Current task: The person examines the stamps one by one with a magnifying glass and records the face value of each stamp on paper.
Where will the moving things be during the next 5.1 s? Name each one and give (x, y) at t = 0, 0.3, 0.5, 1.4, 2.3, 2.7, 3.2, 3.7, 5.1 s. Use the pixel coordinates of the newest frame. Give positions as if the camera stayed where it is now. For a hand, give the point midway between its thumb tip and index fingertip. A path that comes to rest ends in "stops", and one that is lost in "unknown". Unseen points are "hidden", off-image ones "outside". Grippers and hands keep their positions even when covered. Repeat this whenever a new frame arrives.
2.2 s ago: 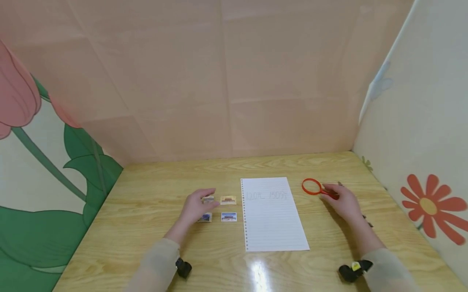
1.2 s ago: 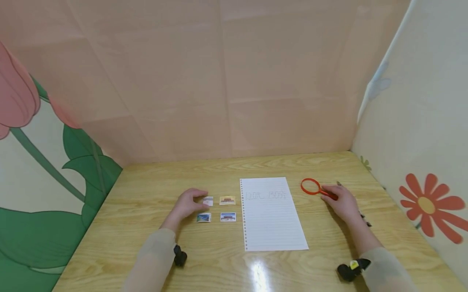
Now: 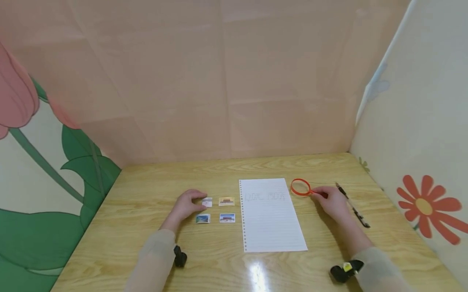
red magnifying glass: (309, 191) (293, 190) (277, 193) (223, 199) (218, 201) (217, 200) (217, 200) (262, 193) (316, 192)
right hand: (321, 193) (305, 192) (288, 195) (236, 200) (228, 201) (228, 201) (229, 200) (274, 195) (328, 192)

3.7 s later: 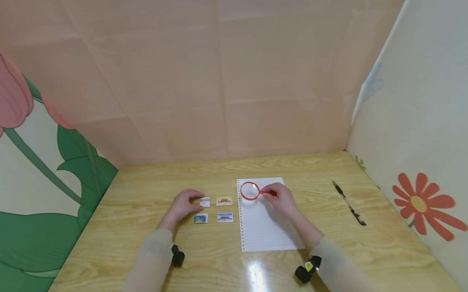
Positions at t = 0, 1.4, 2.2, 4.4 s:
red magnifying glass: (260, 192) (313, 190) stops
right hand: (271, 194) (325, 190) (328, 189) (349, 192)

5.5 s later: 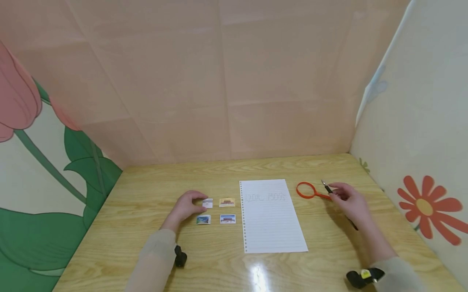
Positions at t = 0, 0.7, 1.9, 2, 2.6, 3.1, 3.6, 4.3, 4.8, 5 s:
black pen: (339, 204) (312, 212) (284, 196) (282, 197) (276, 200) (272, 203) (269, 204) (268, 206) (268, 203) (266, 202)
left hand: (215, 203) (215, 204) (259, 224) (261, 228) (262, 238) stops
right hand: (340, 190) (310, 195) (276, 198) (274, 199) (267, 203) (264, 207) (262, 209) (262, 212) (263, 207) (261, 207)

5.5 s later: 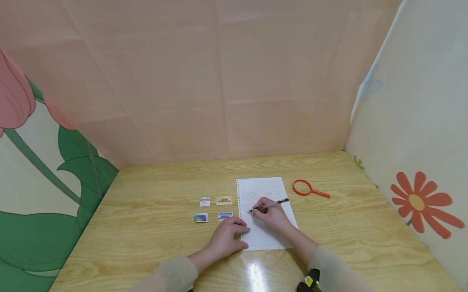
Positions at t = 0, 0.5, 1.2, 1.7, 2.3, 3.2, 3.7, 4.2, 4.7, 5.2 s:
black pen: (268, 205) (266, 208) (266, 205) (271, 203) (270, 202) (273, 204) (271, 199) (270, 200) (272, 199) (276, 199)
right hand: (263, 211) (259, 214) (260, 211) (264, 207) (264, 206) (267, 209) (265, 204) (264, 205) (266, 204) (270, 204)

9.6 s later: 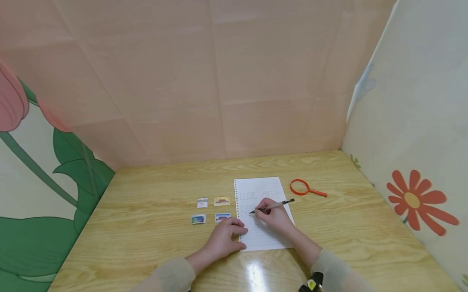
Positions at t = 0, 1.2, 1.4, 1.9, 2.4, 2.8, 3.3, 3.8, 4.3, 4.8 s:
black pen: (272, 206) (285, 213) (287, 210) (286, 215) (306, 216) (331, 212) (345, 210) (349, 210) stops
right hand: (265, 212) (283, 199) (285, 195) (285, 198) (302, 198) (329, 195) (343, 195) (348, 194) stops

